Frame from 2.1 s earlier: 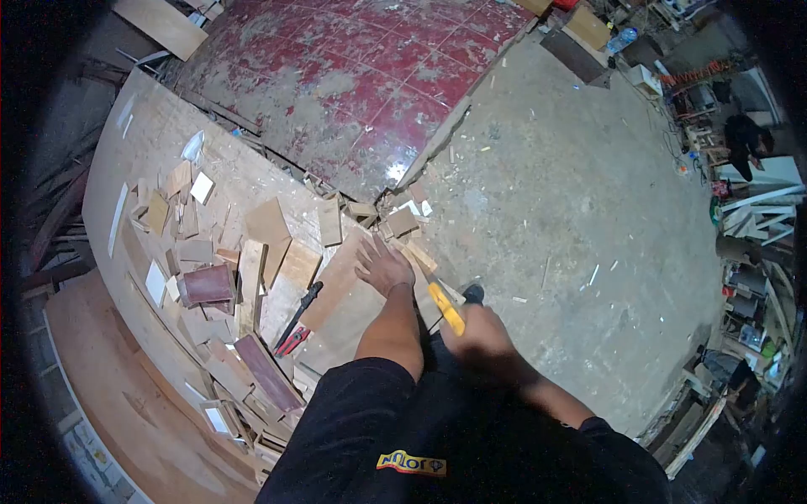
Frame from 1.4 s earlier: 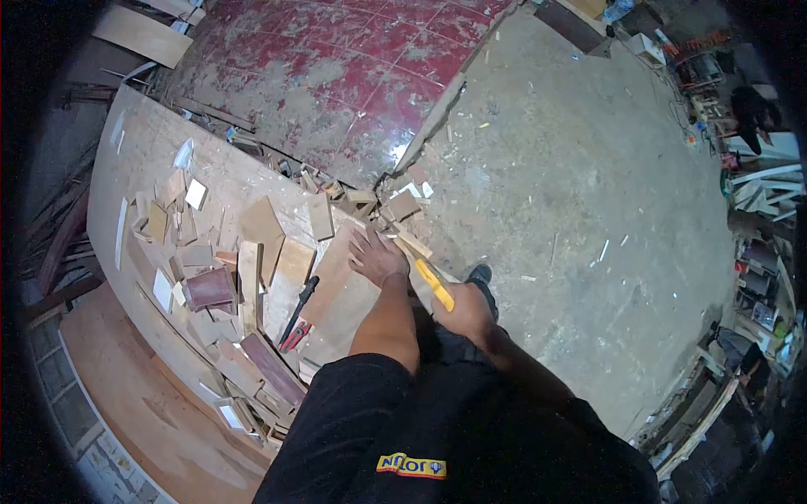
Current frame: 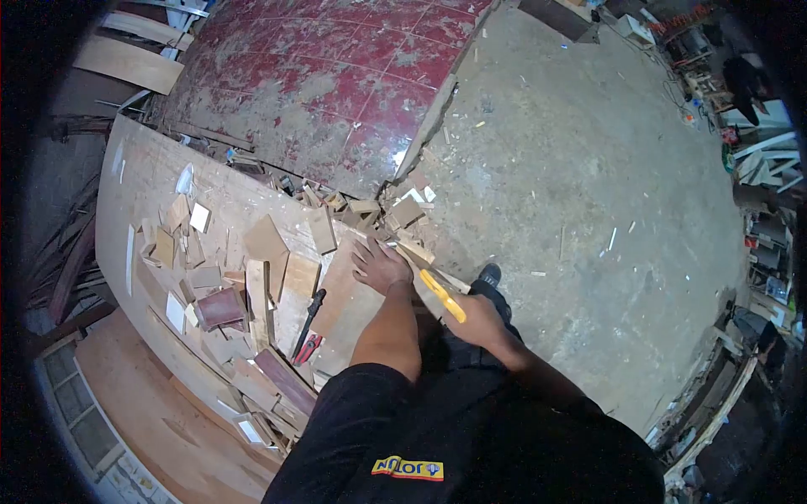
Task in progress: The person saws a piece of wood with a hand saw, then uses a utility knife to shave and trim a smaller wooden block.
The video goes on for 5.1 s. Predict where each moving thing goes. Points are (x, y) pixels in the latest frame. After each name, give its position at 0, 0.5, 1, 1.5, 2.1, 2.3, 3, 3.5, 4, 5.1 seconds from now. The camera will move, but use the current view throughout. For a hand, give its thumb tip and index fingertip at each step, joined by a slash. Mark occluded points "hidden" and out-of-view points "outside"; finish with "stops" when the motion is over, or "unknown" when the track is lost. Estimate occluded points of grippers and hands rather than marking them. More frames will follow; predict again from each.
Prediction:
hand saw with yellow handle: (426, 277) (426, 272) (453, 291) (437, 288) (434, 291) (434, 296) (422, 289) (439, 299) (426, 283) (434, 291)
left hand: (385, 246)/(368, 236) (385, 246)/(367, 235) (385, 246)/(368, 236) (385, 247)/(369, 236) (402, 237)/(394, 227) (403, 240)/(397, 232) stops
right hand: (446, 312)/(452, 307) (446, 302)/(454, 299) (478, 328)/(483, 324) (454, 321)/(462, 315) (444, 319)/(456, 317) (442, 325)/(455, 323) (434, 319)/(452, 319) (457, 339)/(469, 338) (438, 314)/(450, 311) (448, 320)/(458, 320)

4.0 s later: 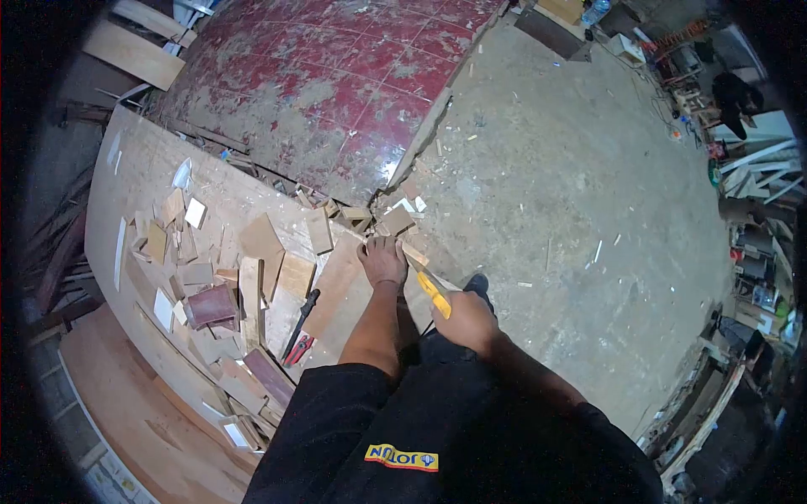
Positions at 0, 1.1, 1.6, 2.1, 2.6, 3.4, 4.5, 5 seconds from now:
hand saw with yellow handle: (424, 281) (432, 289) (433, 290) (443, 299) (438, 293) (448, 299) (428, 285) (440, 294)
right hand: (435, 311)/(446, 309) (445, 316)/(454, 317) (442, 323)/(455, 323) (455, 341)/(466, 336) (452, 336)/(465, 336) (463, 344)/(477, 342) (440, 316)/(453, 317) (457, 334)/(469, 332)

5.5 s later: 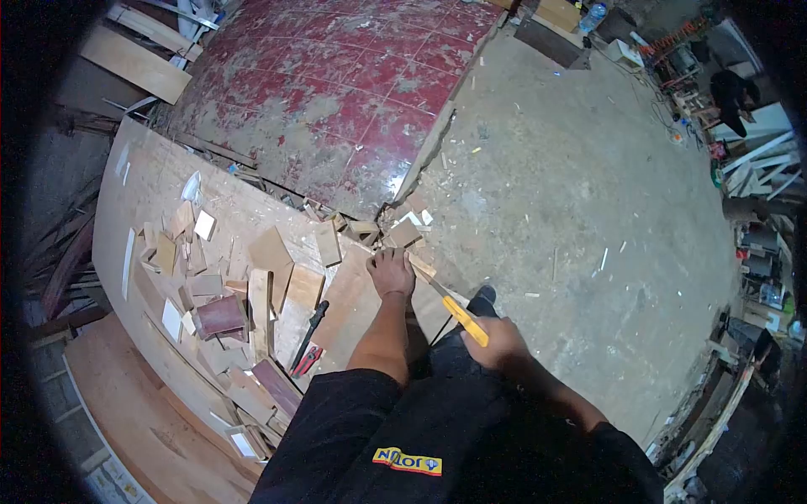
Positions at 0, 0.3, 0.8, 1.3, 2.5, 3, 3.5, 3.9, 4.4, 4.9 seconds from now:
hand saw with yellow handle: (449, 300) (446, 301) (442, 302) (457, 312) (533, 296) (535, 270) (565, 215) (559, 215) (550, 255) (556, 319)
small wooden block: (414, 260) (414, 260) (413, 260) (414, 260) (393, 248) (388, 243) (389, 241) (421, 231) (425, 295) (490, 376)
left hand: (406, 254)/(401, 251) (406, 254)/(401, 251) (406, 254)/(401, 251) (405, 254)/(401, 251) (404, 253)/(398, 249) (401, 253)/(394, 248) (402, 255)/(395, 251) (414, 235)/(411, 232) (402, 307)/(404, 289) (479, 383)/(471, 360)
right hand: (464, 336)/(475, 334) (458, 336)/(470, 334) (455, 336)/(468, 335) (471, 355)/(481, 352) (543, 332)/(549, 335) (550, 307)/(556, 307) (582, 252)/(588, 252) (579, 251)/(588, 249) (577, 284)/(585, 274) (607, 334)/(602, 329)

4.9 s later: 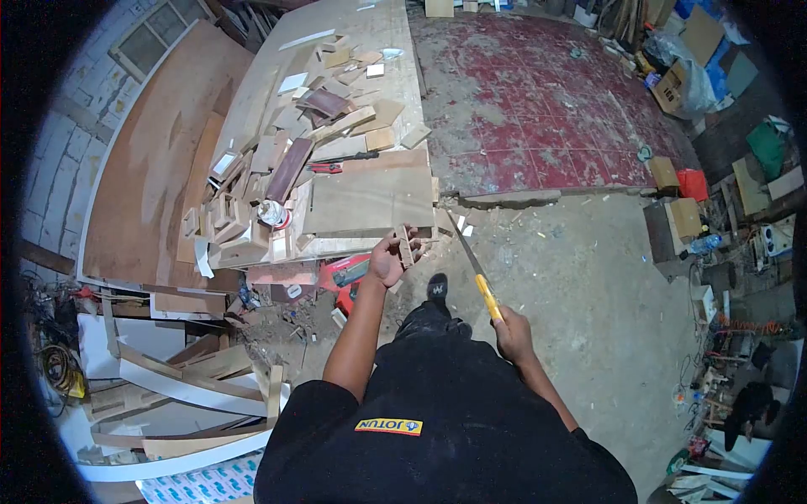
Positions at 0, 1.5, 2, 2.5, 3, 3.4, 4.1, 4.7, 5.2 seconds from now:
hand saw with yellow handle: (477, 270) (385, 158) stops
red utility knife: (325, 168) (325, 168) (325, 168) (320, 170) (325, 176) (371, 180) (452, 219) (475, 232) (495, 252)
small wooden block: (403, 247) (312, 227) (308, 226) (308, 233) (325, 199) (361, 203) (436, 231) (453, 243) (446, 240)
left hand: (395, 235)/(409, 224) (314, 218)/(314, 215) (311, 217)/(311, 218) (310, 225)/(310, 227) (321, 185)/(329, 187) (365, 179)/(378, 187) (443, 225)/(450, 234) (459, 234)/(469, 243) (441, 237)/(448, 229)
right hand: (497, 317)/(497, 319) (362, 203)/(375, 198) (337, 166)/(338, 164) (329, 170)/(333, 170) (334, 189)/(335, 183) (372, 198)/(377, 190) (453, 231)/(456, 222) (477, 235)/(487, 232) (490, 254)/(493, 248)

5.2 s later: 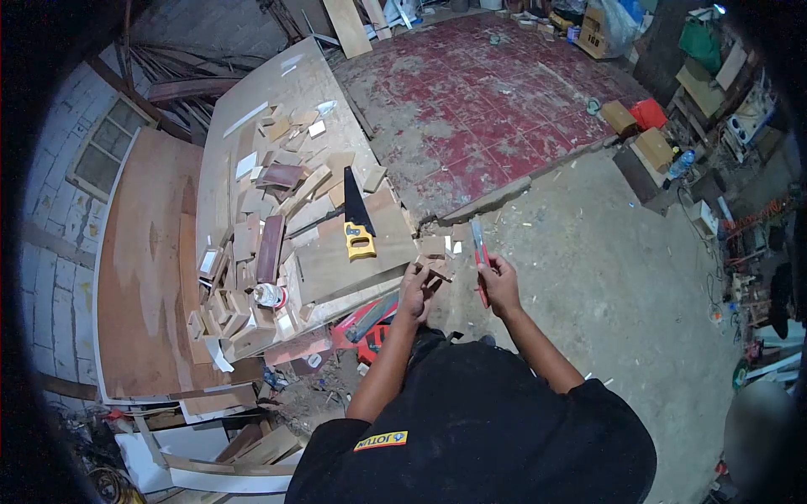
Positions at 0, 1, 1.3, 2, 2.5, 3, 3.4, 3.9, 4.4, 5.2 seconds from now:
red utility knife: (482, 261) (453, 282) (455, 284) (460, 289) (486, 279) (471, 286) (476, 285) (465, 283) (475, 264) (464, 271)
left hand: (426, 266)/(430, 256) (433, 276)/(427, 268) (432, 279)/(425, 271) (430, 284)/(425, 276) (418, 287)/(413, 278) (425, 292)/(421, 283) (433, 291)/(427, 282) (426, 283)/(422, 275) (418, 280)/(415, 272) (427, 272)/(414, 270)
right hand: (478, 264)/(478, 258) (460, 294)/(460, 277) (463, 294)/(462, 278) (470, 300)/(469, 283) (492, 289)/(494, 273) (480, 296)/(479, 280) (484, 296)/(483, 279) (474, 294)/(471, 276) (481, 278)/(481, 263) (472, 285)/(471, 266)

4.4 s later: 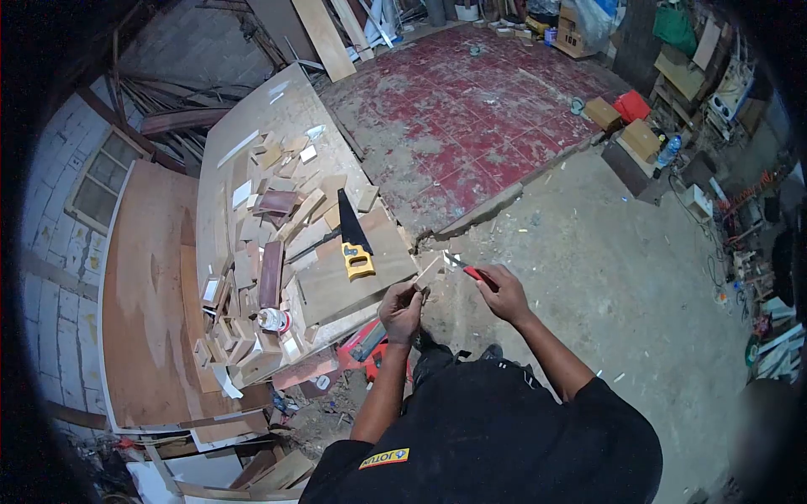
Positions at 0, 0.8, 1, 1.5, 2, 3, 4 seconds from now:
red utility knife: (470, 271) (460, 278) (481, 268) (457, 279) (478, 265) (476, 254) (471, 246)
small wooden block: (430, 271) (426, 271) (425, 265) (425, 279) (421, 270) (454, 288) (454, 283)
left hand: (417, 291)/(412, 284) (424, 283)/(411, 282) (419, 282)/(405, 281) (425, 291)/(415, 284) (410, 279)/(401, 283) (455, 303)/(455, 293) (442, 290)/(458, 293)
right hand: (478, 284)/(477, 269) (470, 291)/(467, 273) (486, 281)/(485, 266) (469, 291)/(464, 273) (484, 278)/(483, 261) (462, 273)/(462, 262) (459, 265)/(459, 255)

